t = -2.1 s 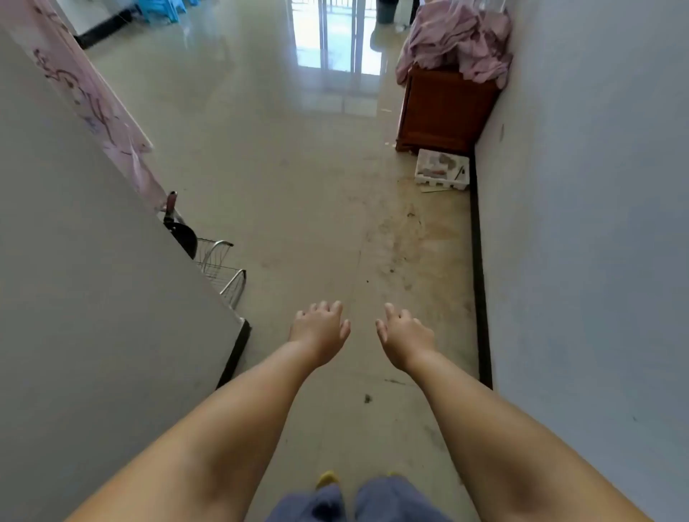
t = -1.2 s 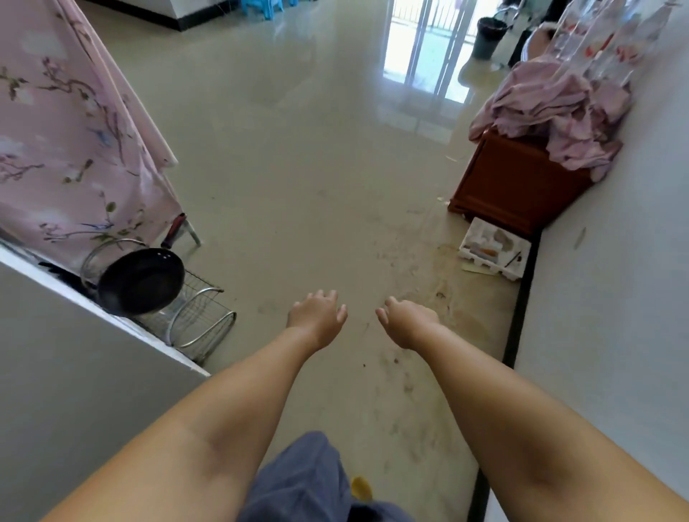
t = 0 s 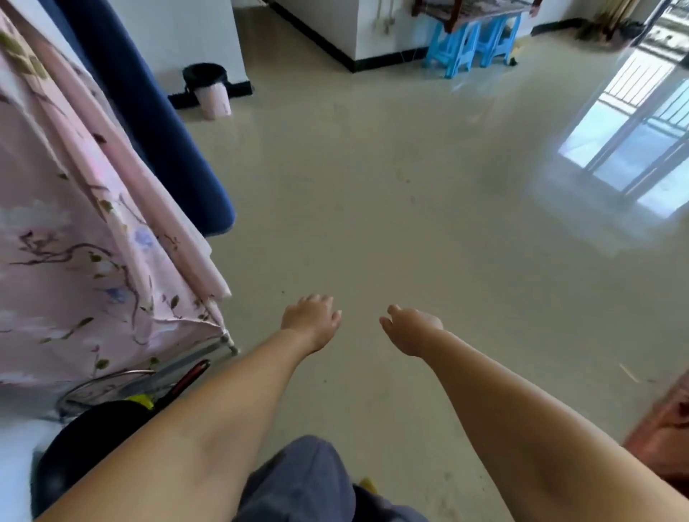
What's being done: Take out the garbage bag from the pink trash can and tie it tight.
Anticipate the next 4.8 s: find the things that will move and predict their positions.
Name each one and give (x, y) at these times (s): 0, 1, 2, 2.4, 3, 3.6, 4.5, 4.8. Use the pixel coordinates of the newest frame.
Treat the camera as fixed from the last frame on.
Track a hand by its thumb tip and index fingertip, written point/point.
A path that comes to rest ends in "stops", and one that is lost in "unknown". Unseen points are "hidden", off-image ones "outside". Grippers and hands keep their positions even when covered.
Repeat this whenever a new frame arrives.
left hand: (338, 309)/(326, 303) (268, 104)/(261, 112) (200, 30)/(196, 38) (195, 15)/(192, 23) (202, 60)/(201, 67) (202, 81)/(203, 86) (198, 93)/(199, 93) (194, 90)/(192, 91)
right hand: (388, 317)/(390, 311) (300, 97)/(304, 103) (230, 26)/(235, 32) (222, 12)/(227, 19) (219, 56)/(224, 62) (217, 79)/(218, 81) (230, 85)/(231, 86) (229, 83)/(230, 84)

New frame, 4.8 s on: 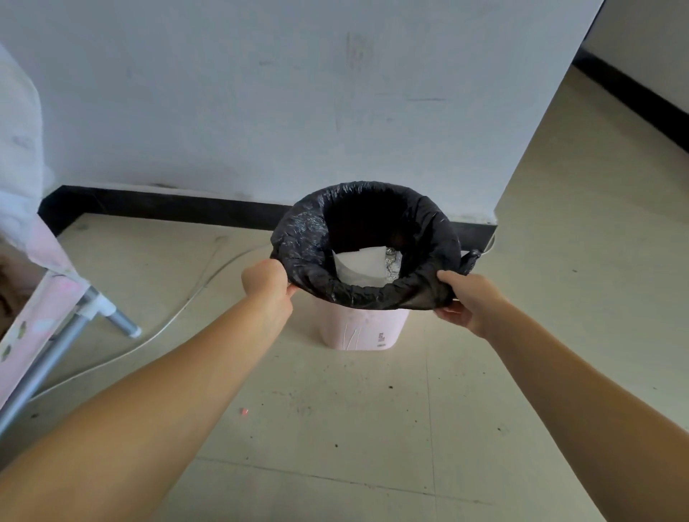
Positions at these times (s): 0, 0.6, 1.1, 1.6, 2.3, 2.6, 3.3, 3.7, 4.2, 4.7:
black garbage bag: (367, 243) (369, 250) (372, 225) (367, 229) (374, 230) (374, 236) (362, 248) (356, 254) (360, 264) (372, 253)
pink trash can: (364, 323) (364, 323) (364, 323) (364, 323) (364, 323) (364, 323) (366, 284) (362, 284) (366, 290) (369, 290)
left hand: (280, 270)/(279, 262) (325, 279)/(313, 256) (355, 223)/(371, 224) (324, 223)/(327, 235) (389, 266)/(380, 238) (359, 240)/(361, 232) (345, 241)/(354, 237) (359, 237)/(373, 231) (330, 203)/(339, 207) (369, 206)/(384, 212)
right hand: (433, 278)/(436, 283) (414, 292)/(404, 292) (406, 235)/(397, 242) (404, 244)/(385, 241) (384, 229)/(364, 220) (386, 233)/(369, 232) (388, 207)/(385, 214) (369, 242)/(370, 247) (386, 233)/(377, 238) (385, 225)/(386, 200)

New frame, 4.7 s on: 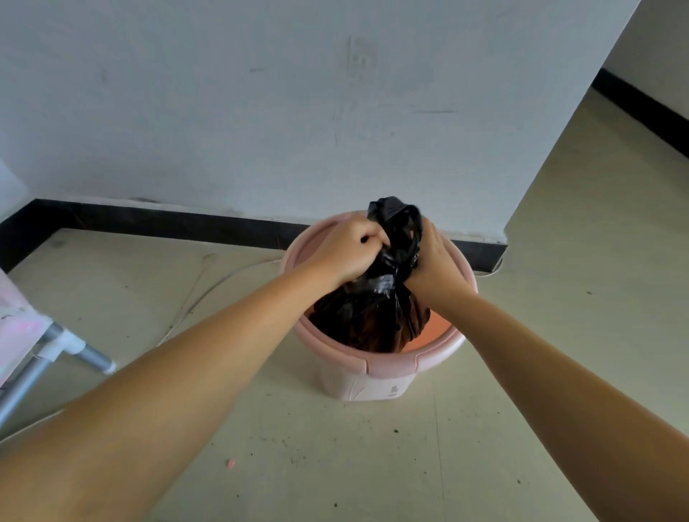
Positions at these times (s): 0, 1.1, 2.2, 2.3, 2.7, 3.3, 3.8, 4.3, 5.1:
black garbage bag: (377, 288) (413, 115) (412, 430) (408, 425) (407, 432) (395, 457) (391, 429) (410, 446) (385, 446)
pink trash can: (375, 336) (317, 266) (304, 244) stops
left hand: (374, 237)/(392, 245) (295, 265)/(287, 266) (399, 342)/(394, 360) (360, 337)/(376, 347) (334, 286)/(331, 301) (427, 288)/(434, 305) (380, 302)/(382, 311) (434, 410)/(440, 373) (375, 339)/(383, 346)
right hand: (392, 258)/(393, 228) (507, 68)/(492, 54) (415, 374)/(406, 366) (410, 379)/(405, 356) (435, 342)/(408, 316) (383, 359)/(378, 320) (411, 312)/(392, 336) (423, 309)/(389, 349) (397, 351)/(383, 336)

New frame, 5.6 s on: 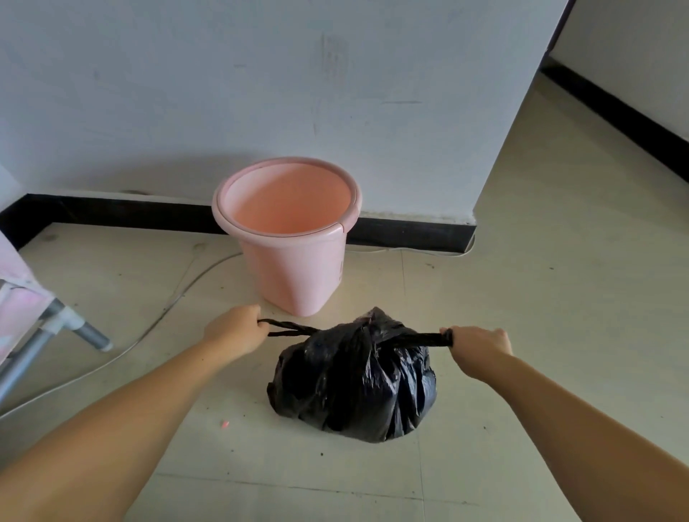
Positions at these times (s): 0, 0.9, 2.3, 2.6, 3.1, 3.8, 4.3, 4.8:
black garbage bag: (355, 377) (343, 386) (452, 186) hidden hidden hidden hidden hidden
left hand: (257, 320)/(252, 330) (373, 304)/(386, 264) (436, 98)/(407, 136) unknown
right hand: (461, 337)/(443, 336) (363, 284)/(355, 313) (488, 113)/(505, 129) unknown

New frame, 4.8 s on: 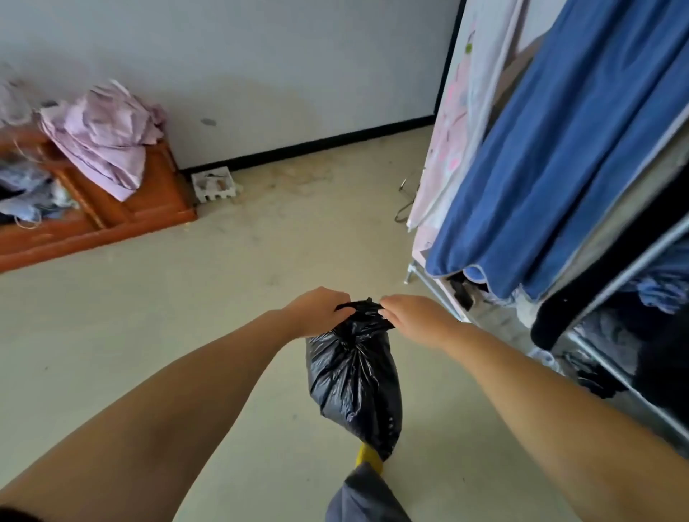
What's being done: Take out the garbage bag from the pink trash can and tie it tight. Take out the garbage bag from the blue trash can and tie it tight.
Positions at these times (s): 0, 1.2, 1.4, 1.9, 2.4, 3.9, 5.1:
black garbage bag: (355, 377) (329, 145) (339, 131) (351, 101) (369, 76) (445, 59) (425, 116)
left hand: (351, 306)/(341, 316) (329, 108)/(327, 116) (336, 96)/(332, 102) (351, 72)/(347, 75) (376, 53)/(373, 58) (446, 41)/(445, 46) (424, 70)/(422, 72)
right hand: (380, 309)/(389, 312) (341, 107)/(348, 109) (348, 95)/(354, 97) (360, 69)/(365, 72) (384, 52)/(385, 52) (453, 40)/(453, 42) (432, 107)/(433, 110)

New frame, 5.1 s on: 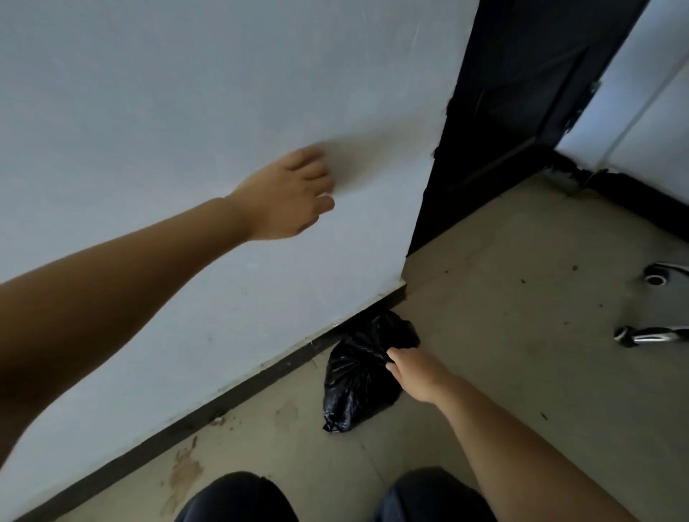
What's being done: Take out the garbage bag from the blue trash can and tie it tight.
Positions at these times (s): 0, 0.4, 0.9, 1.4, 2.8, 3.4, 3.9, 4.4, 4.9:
left hand: (313, 205)/(304, 208) (336, 132)/(356, 110) unknown
right hand: (388, 360)/(393, 363) (417, 232)/(417, 220) unknown

